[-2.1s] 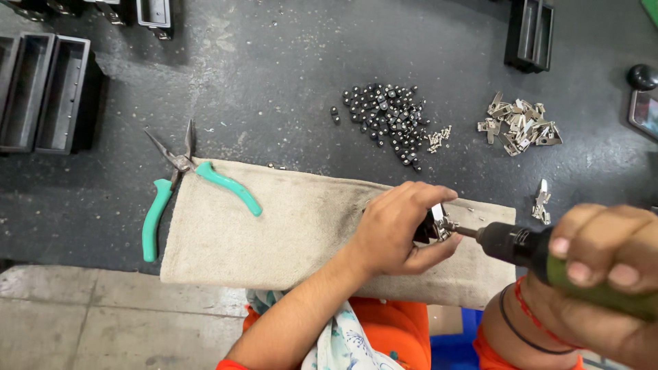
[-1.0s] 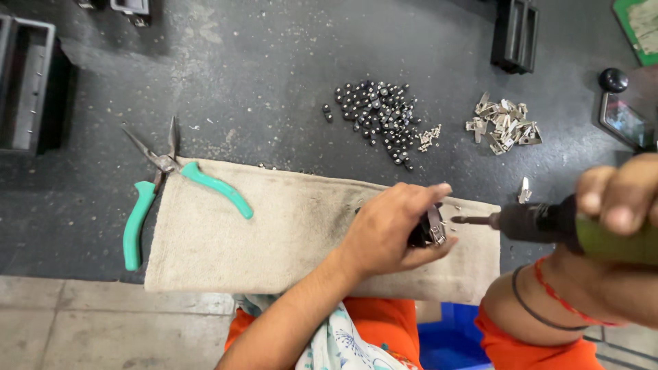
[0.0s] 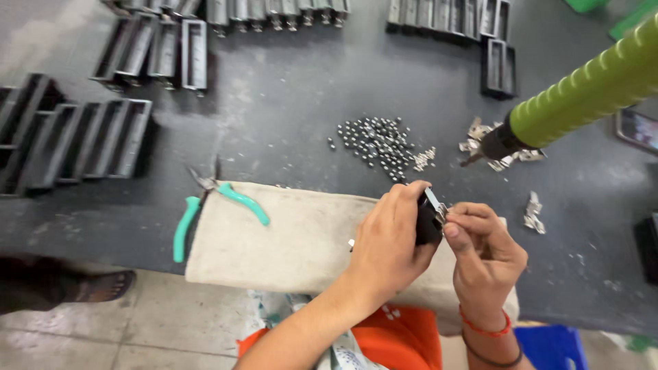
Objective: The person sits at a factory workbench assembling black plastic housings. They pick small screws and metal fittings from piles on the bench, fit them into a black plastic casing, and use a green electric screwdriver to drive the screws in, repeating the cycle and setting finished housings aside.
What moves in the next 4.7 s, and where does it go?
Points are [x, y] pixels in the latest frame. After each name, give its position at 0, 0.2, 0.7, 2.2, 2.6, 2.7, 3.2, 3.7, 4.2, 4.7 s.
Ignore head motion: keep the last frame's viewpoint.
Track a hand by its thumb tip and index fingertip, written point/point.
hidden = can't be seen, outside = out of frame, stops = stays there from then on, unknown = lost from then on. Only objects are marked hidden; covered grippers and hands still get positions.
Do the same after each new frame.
black plastic housing with metal clip: [426, 218] [367, 171] [255, 70] [230, 71] stops
black plastic housing: [493, 67] [493, 67] [493, 67] [493, 67] [493, 67] [493, 67] [493, 67] [493, 67] [446, 127] [386, 238]
left hand: [434, 233]/[422, 181] [386, 179]/[353, 133] [261, 87]/[249, 63] [384, 223]/[379, 212] [389, 222]/[384, 210] [397, 213]/[390, 201] [518, 116]/[526, 94] [515, 99]/[518, 77] [450, 69]/[447, 87] [397, 187]/[388, 192]
right hand: [450, 225]/[452, 218] [486, 202]/[484, 185] [477, 202]/[480, 193] outside outside [652, 315]/[655, 303] [515, 244]/[516, 236] [511, 241]/[509, 235] [516, 242]/[514, 237] [582, 215]/[574, 210]

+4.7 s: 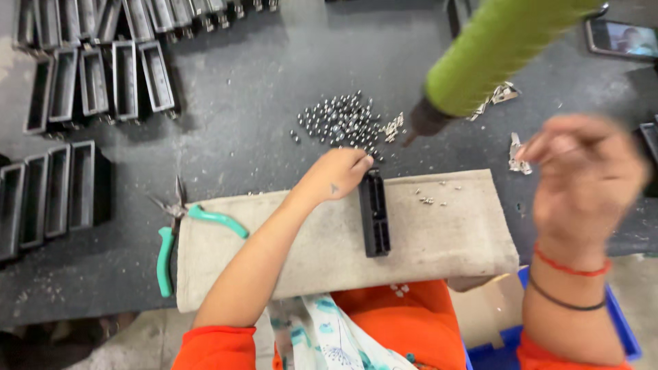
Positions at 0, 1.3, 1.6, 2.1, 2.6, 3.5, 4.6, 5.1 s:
green electric screwdriver: [499, 46] [510, 179] [510, 180] [507, 187] [507, 180] [498, 147] [515, 169] [503, 157]
black plastic housing: [374, 214] [378, 200] stops
small black clamp with screws: hidden hidden hidden hidden hidden [324, 131] [383, 198] [384, 199]
left hand: [371, 160]/[365, 167] [323, 143]/[323, 136] [322, 148]/[320, 144] [323, 151]/[321, 153] [323, 144]/[320, 140] [328, 130]/[325, 126] [377, 210]/[379, 201] [381, 211]/[381, 201]
right hand: [551, 144]/[543, 141] [483, 169]/[492, 149] [478, 174]/[486, 150] [481, 186]/[483, 159] [481, 172]/[490, 140] [446, 153]/[461, 138] [463, 165]/[487, 143] [449, 153]/[472, 136]

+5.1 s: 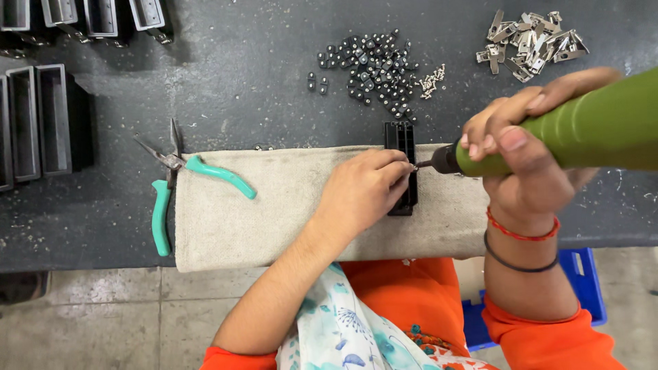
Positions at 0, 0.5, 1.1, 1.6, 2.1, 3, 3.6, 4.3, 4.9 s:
green electric screwdriver: [565, 134] [558, 134] [554, 114] [551, 132] [548, 145] [532, 124] [584, 145] [565, 155] [548, 147]
black plastic housing: [402, 169] [402, 169] [402, 169] [402, 168] [403, 167] [403, 166] [408, 163] [415, 169] [415, 171]
left hand: [405, 180]/[406, 169] [406, 179]/[407, 170] [408, 178]/[409, 168] [417, 209]/[391, 163] [417, 209]/[394, 164] [420, 212]/[398, 169] [409, 218]/[406, 112] [429, 227]/[403, 119] [428, 227]/[403, 121]
right hand: [514, 126]/[549, 106] [518, 127]/[552, 105] [505, 124]/[535, 91] [522, 128]/[555, 97] [534, 144]/[551, 112] [469, 134]/[498, 107] [638, 132]/[633, 107] [610, 150]/[604, 119] [564, 146]/[576, 112]

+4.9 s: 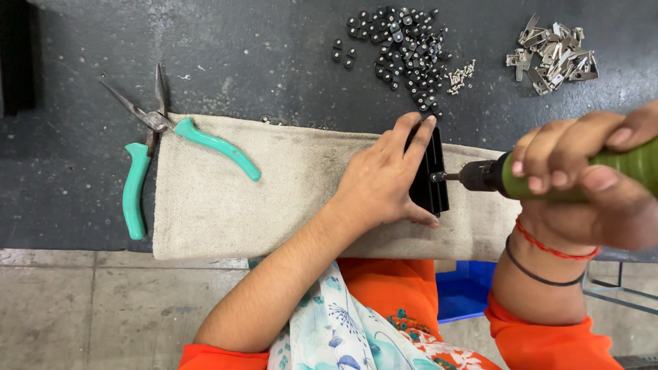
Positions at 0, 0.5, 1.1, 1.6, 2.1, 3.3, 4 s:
green electric screwdriver: [581, 173] [573, 171] [632, 183] [600, 209] [589, 207] [590, 203] [574, 204]
black plastic housing: [429, 171] [430, 172] [424, 184] [422, 188] [422, 188] [426, 183] [426, 183]
small black clamp with screws: [437, 177] [437, 177] [437, 177] [445, 195] [443, 195] [449, 165] [406, 125]
left hand: [430, 229]/[427, 116] [432, 225]/[429, 114] [437, 218]/[434, 142] [422, 201]/[420, 187] [422, 201]/[419, 186] [423, 165]/[417, 151] [392, 130]/[388, 119]
right hand: [599, 175]/[618, 144] [547, 164]/[585, 134] outside outside/[656, 213] outside/[614, 220] outside outside/[609, 225]

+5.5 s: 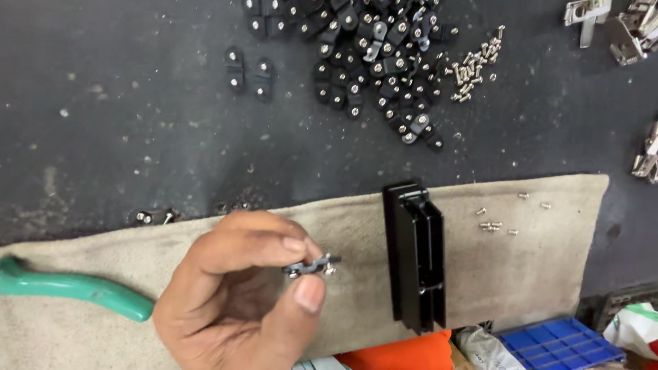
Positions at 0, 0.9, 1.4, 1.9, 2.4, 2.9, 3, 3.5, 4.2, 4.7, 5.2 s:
small black clamp with screws: [311, 267] [408, 335] [393, 301] [394, 304] [405, 312] [400, 313] [400, 307] [385, 277] [428, 266] stops
left hand: [314, 267]/[293, 250] [404, 322]/[416, 305] [379, 307]/[380, 288] [382, 307]/[382, 294] [386, 303]/[380, 292] [381, 301]/[376, 297] [386, 303]/[381, 299] [370, 269]/[369, 262] [403, 271]/[420, 260] [411, 266]/[416, 253] [411, 267]/[416, 256]
right hand: outside [467, 273]/[481, 265] [388, 293]/[397, 280] [394, 294]/[392, 278] [408, 307]/[415, 301] [408, 305]/[415, 305] [404, 295]/[409, 293] outside outside outside outside

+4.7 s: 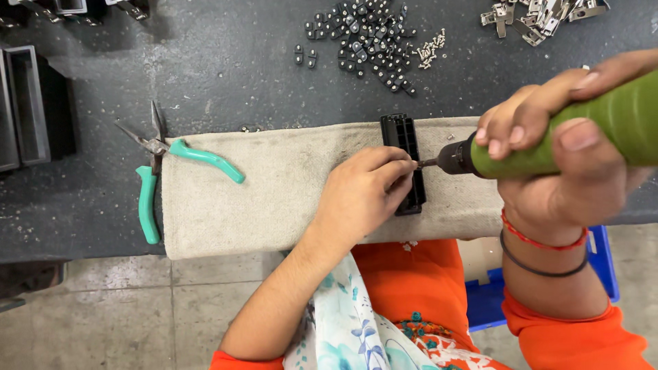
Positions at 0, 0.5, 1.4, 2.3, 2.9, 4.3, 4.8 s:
green electric screwdriver: [571, 134] [570, 130] [563, 129] [558, 112] outside [654, 132] [640, 135]
black plastic housing: [403, 164] [403, 164] [406, 163] [406, 165] [371, 169] [414, 152] [420, 152]
left hand: [408, 180]/[410, 168] [408, 180]/[410, 170] [425, 209]/[393, 151] [435, 206]/[395, 157] [377, 184]/[359, 151] [430, 167]/[426, 125] [435, 170]/[432, 127]
right hand: [572, 126]/[576, 106] [534, 132]/[559, 103] [545, 133]/[561, 98] [515, 114]/[545, 78] outside outside outside

